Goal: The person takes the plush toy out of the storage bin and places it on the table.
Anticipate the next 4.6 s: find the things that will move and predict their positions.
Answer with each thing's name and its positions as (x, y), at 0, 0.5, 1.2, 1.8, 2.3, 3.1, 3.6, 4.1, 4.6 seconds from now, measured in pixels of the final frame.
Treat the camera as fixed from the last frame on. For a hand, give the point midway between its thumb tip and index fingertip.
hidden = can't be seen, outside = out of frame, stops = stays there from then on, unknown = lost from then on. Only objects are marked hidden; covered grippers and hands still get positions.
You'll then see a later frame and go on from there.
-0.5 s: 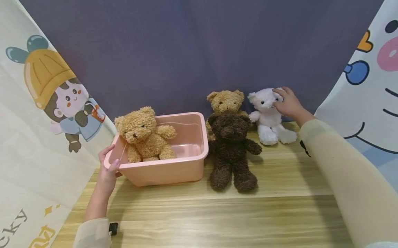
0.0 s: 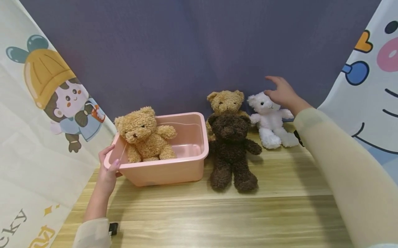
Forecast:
right hand: (269, 82) (246, 73) (207, 71) (157, 84) (132, 104) (135, 125) (137, 128) (139, 127) (140, 122)

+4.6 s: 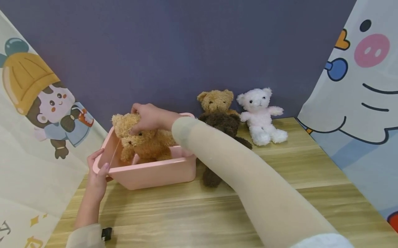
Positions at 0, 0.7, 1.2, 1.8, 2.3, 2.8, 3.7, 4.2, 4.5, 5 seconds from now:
golden tan teddy bear: (142, 138) (143, 127) (145, 118) (160, 108) (196, 103) (243, 115) (299, 134) (284, 136) (281, 138) (281, 143)
right hand: (129, 124) (130, 107) (138, 95) (173, 89) (234, 96) (294, 119) (335, 126) (293, 114) (285, 113) (286, 118)

